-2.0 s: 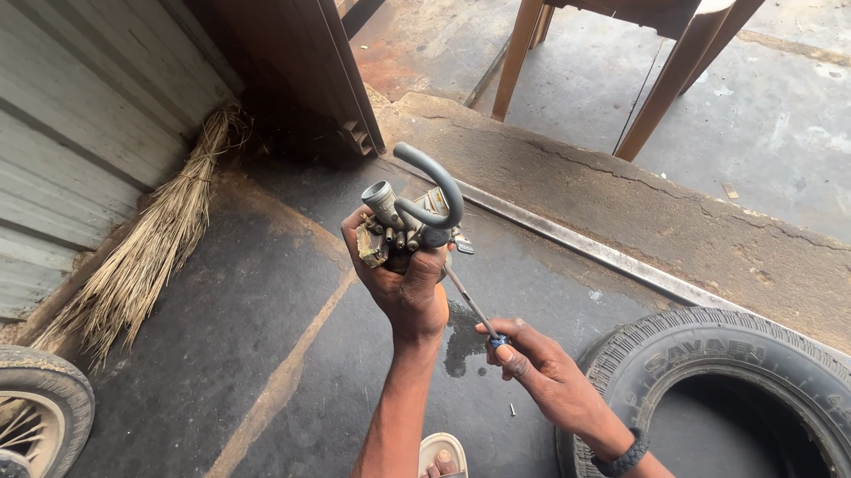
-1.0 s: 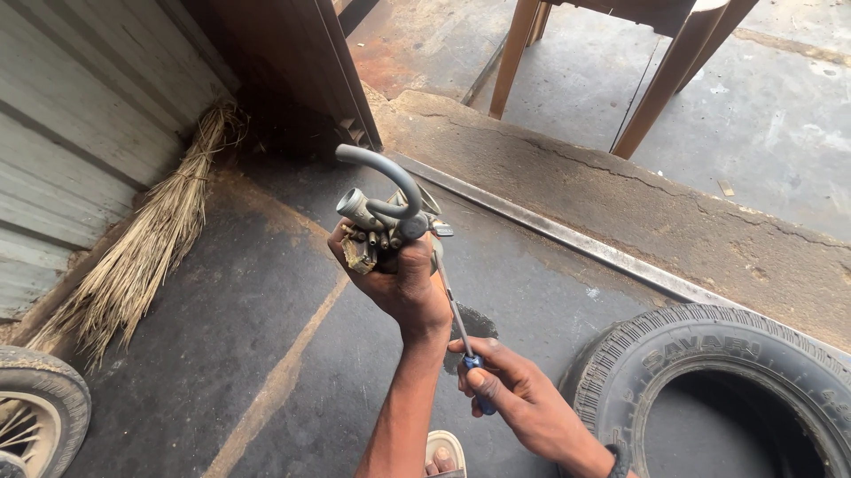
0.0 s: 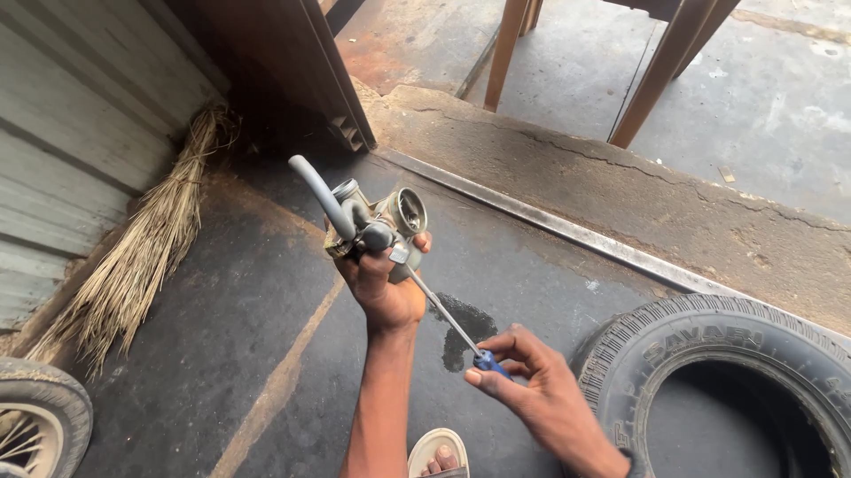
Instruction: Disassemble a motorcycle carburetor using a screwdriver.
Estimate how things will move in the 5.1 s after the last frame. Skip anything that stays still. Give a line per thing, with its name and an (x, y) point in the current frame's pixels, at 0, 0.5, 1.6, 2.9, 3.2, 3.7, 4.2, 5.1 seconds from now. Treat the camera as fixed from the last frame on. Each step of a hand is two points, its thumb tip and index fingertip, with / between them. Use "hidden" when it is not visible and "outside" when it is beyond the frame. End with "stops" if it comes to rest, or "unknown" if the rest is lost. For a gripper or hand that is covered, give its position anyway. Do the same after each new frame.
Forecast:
metal carburetor with grey hose: (380, 232) (388, 230) (433, 203) (419, 172) (432, 173) (446, 173) (430, 186) (428, 186)
blue-handled screwdriver: (461, 333) (456, 346) (461, 328) (469, 321) (470, 317) (483, 313) stops
left hand: (388, 245)/(367, 212) (368, 251)/(386, 204) (456, 247)/(424, 166) (426, 226)/(424, 154) (441, 220)/(433, 175) (426, 186)/(444, 164) (421, 158)/(392, 109) (468, 200)/(393, 118)
right hand: (473, 377)/(477, 356) (492, 367)/(465, 386) (473, 363)/(449, 355) (500, 351)/(452, 364) (501, 348)/(457, 358) (505, 331)/(465, 327) (509, 337)/(459, 318) (483, 350)/(486, 321)

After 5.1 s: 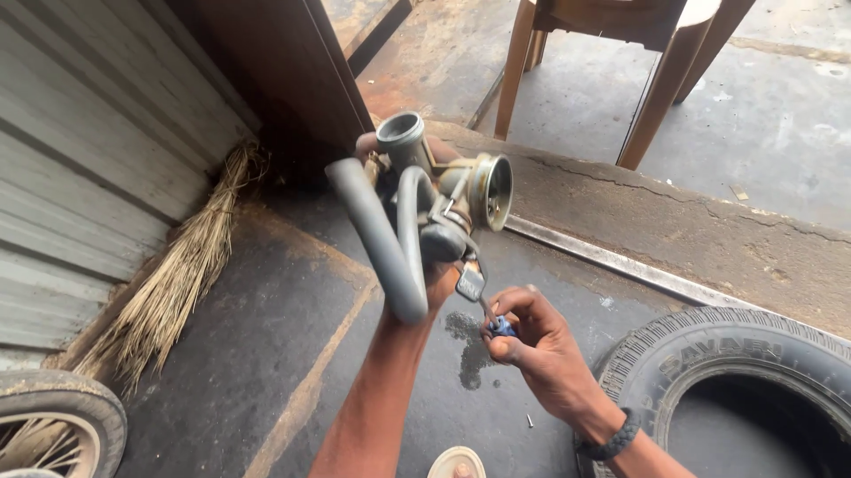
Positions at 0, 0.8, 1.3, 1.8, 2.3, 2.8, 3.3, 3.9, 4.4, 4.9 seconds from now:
metal carburetor with grey hose: (435, 194) (422, 211) (417, 213) (421, 213) (425, 218) (419, 221) (416, 222) (403, 210) (403, 204) (398, 212)
blue-handled screwdriver: (491, 316) (491, 325) (488, 327) (490, 328) (492, 325) (488, 322) (485, 321) (476, 329) (479, 322) (480, 323)
left hand: (469, 203)/(402, 138) (418, 250)/(423, 207) (383, 324)/(391, 280) (360, 358)/(372, 306) (363, 369)/(375, 314) (361, 363)/(374, 306) (384, 261)/(403, 187) (382, 247)/(404, 165) (403, 249)/(412, 212) (418, 245)/(411, 202)
right hand: (493, 347)/(495, 322) (533, 327)/(495, 351) (528, 329)/(490, 356) (528, 329)/(492, 357) (528, 325)/(495, 348) (528, 323)/(494, 342) (525, 323)/(490, 342) (518, 341)/(479, 355) (498, 356)/(493, 332) (499, 356)/(490, 338)

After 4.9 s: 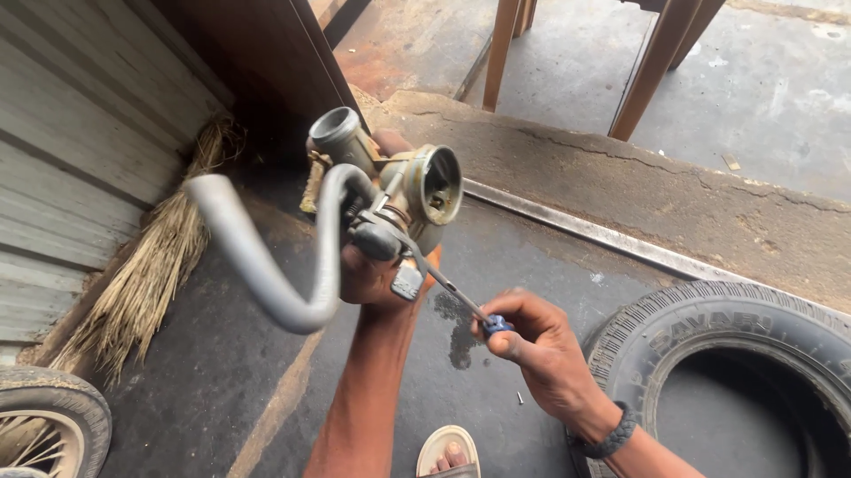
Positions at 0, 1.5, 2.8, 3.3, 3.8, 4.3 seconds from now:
metal carburetor with grey hose: (384, 191) (393, 192) (431, 205) (435, 207) stops
blue-handled screwdriver: (472, 307) (480, 309) (543, 205) (540, 202) stops
left hand: (406, 226)/(399, 181) (399, 225)/(389, 202) (470, 234)/(404, 193) (468, 234)/(408, 194) (475, 236)/(412, 194) (480, 235)/(417, 194)
right hand: (492, 340)/(482, 321) (505, 339)/(494, 319) (474, 258)/(484, 240) (477, 255)/(478, 240) (482, 257)/(484, 246) (479, 257)/(479, 236)

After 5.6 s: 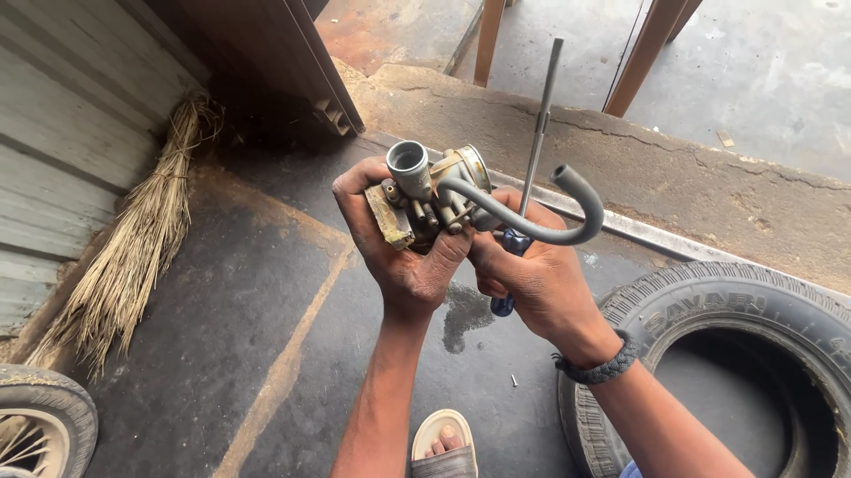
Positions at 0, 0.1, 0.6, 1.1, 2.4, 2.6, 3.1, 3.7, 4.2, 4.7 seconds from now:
metal carburetor with grey hose: (428, 199) (427, 199) (429, 200) (430, 201) (426, 200) (428, 201) (431, 206) (417, 216) stops
blue-handled screwdriver: (528, 186) (528, 186) (519, 188) (519, 190) (525, 188) (521, 190) (522, 192) (509, 206) (506, 208) (503, 211)
left hand: (469, 224)/(402, 183) (466, 227)/(398, 184) (466, 224)/(399, 184) (469, 226)/(403, 179) (461, 227)/(396, 184) (465, 228)/(399, 183) (463, 231)/(398, 187) (450, 243)/(381, 194) (448, 246)/(380, 198) (446, 249)/(377, 199)
right hand: (475, 242)/(473, 218) (474, 241)/(470, 216) (472, 245)/(478, 232) (471, 246)/(475, 232) (470, 243)/(469, 236) (471, 245)/(470, 237) (467, 249)/(479, 242) (459, 257)/(459, 240) (464, 258)/(462, 246) (464, 261)/(459, 244)

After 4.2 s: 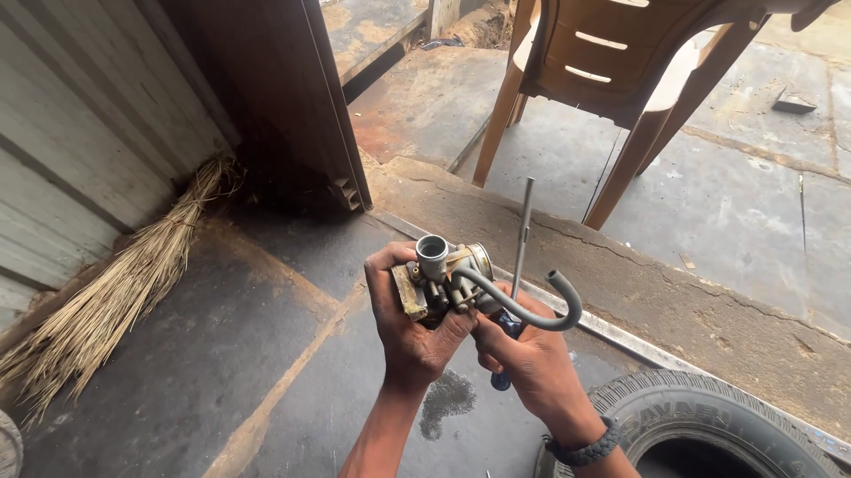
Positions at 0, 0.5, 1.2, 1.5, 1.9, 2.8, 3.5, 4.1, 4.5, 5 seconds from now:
metal carburetor with grey hose: (443, 280) (440, 282) (437, 282) (434, 281) (437, 282) (440, 286) (436, 283) (428, 281) (430, 278) (423, 276)
blue-handled screwdriver: (516, 283) (513, 285) (505, 284) (499, 285) (505, 286) (501, 285) (501, 287) (519, 290) (506, 282) (493, 287)
left hand: (475, 306)/(419, 259) (472, 309)/(417, 259) (468, 307)/(414, 260) (466, 307)/(412, 260) (468, 307)/(415, 261) (468, 309)/(418, 263) (465, 307)/(414, 262) (460, 303)/(406, 260) (463, 301)/(405, 259) (457, 298)/(400, 259)
right hand: (476, 321)/(473, 312) (475, 325)/(470, 309) (471, 326)/(470, 319) (469, 326)/(464, 315) (472, 323)/(469, 311) (472, 328)/(467, 310) (466, 331)/(472, 322) (459, 322)/(460, 329) (463, 321)/(461, 321) (465, 322)/(459, 321)

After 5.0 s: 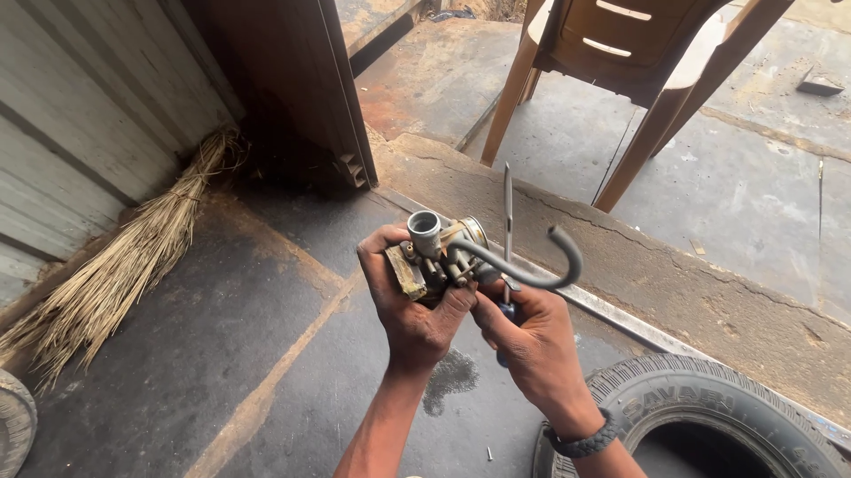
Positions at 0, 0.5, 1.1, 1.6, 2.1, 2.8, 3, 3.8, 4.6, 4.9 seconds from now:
metal carburetor with grey hose: (436, 256) (444, 258) (447, 257) (449, 253) (453, 251) (445, 257) (433, 262) (424, 276) (407, 282) (418, 283)
blue-handled screwdriver: (507, 270) (514, 269) (522, 262) (523, 258) (517, 256) (513, 264) (508, 270) (494, 284) (501, 328) (520, 350)
small metal screw: hidden hidden hidden hidden hidden hidden hidden (453, 305) (496, 385) (496, 385)
left hand: (473, 279)/(414, 238) (479, 282)/(420, 238) (489, 284)/(424, 236) (435, 273)/(425, 229) (447, 257)/(431, 232) (444, 264)/(422, 234) (430, 272)/(408, 240) (429, 280)/(398, 256) (408, 282)/(381, 266) (415, 296)/(386, 263)
right hand: (477, 304)/(470, 303) (479, 301)/(478, 303) (481, 301)/(489, 303) (504, 272)/(489, 272) (498, 266)/(488, 279) (489, 279)/(477, 278) (473, 293)/(464, 278) (459, 316)/(461, 310) (489, 337)/(484, 341) (512, 345)/(524, 334)

